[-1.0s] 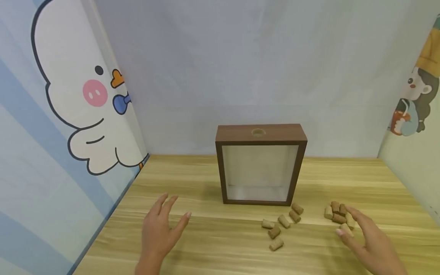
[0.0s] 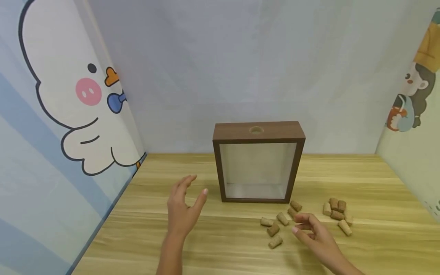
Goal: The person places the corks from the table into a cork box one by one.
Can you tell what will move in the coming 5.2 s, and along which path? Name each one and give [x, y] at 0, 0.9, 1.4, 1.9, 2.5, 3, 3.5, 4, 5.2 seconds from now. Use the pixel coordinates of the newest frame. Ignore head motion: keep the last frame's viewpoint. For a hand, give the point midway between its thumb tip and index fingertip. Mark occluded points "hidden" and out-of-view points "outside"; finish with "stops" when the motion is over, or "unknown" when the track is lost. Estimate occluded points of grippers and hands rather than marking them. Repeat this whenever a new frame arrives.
light tan cork: [267, 222] [267, 222] [267, 222] [265, 222] [264, 223] [261, 212] [267, 203] [275, 184] [270, 129]
left hand: [201, 180] [216, 161] [214, 142] [219, 133] stops
right hand: [287, 216] [263, 209] [257, 210] [259, 216] [256, 215] [253, 206] [262, 197] [271, 181] [268, 128]

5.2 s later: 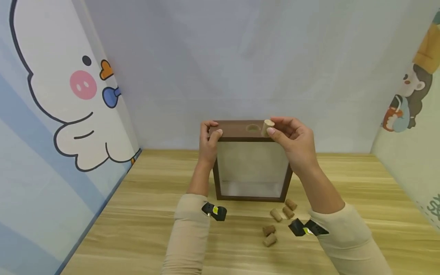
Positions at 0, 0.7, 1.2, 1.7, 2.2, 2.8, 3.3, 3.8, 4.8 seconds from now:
light tan cork: [267, 128] [254, 123] [230, 190] stops
dark brown cork: [269, 230] [269, 230] [269, 230] [269, 230] [269, 230] [269, 230] [269, 230] [268, 228] [273, 221]
right hand: [264, 127] [250, 119] [253, 122] [265, 160] [270, 190] [271, 213] [270, 219] [265, 222] [271, 217]

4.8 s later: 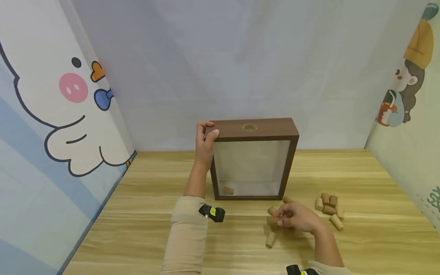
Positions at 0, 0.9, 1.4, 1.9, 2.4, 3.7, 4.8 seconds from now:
dark brown cork: [273, 221] [280, 165] [280, 135] [274, 119] [260, 110] [252, 183] [252, 183]
right hand: [270, 216] [278, 163] [280, 134] [273, 118] [258, 108] [264, 141] [277, 194]

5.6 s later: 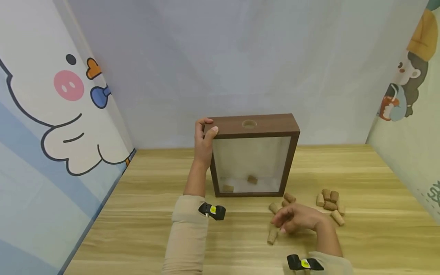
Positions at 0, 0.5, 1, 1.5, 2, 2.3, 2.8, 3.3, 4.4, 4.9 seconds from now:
tan cork: [272, 237] [272, 237] [270, 229] [264, 211] [269, 178] [271, 155] [264, 117] [255, 118] [224, 180] [224, 180]
right hand: [272, 222] [269, 227] [268, 223] [260, 204] [265, 176] [265, 152] [259, 117] [248, 115] [269, 153] [281, 186]

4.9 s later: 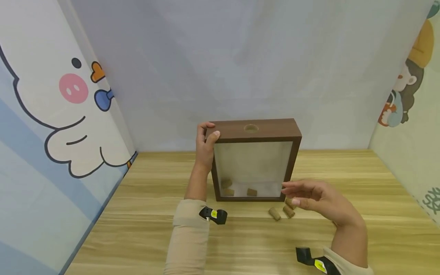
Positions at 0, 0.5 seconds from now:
right hand: [283, 189] [282, 206]

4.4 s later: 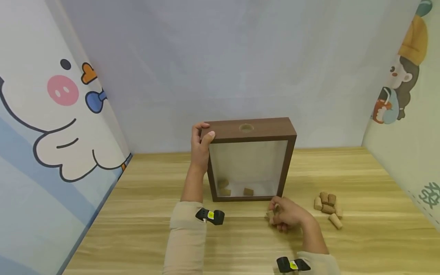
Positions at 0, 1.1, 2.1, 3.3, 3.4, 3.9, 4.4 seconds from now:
light tan cork: [270, 216] [271, 207] [271, 200] [258, 177] stops
right hand: [264, 211] [266, 203] [265, 197] [252, 176] stops

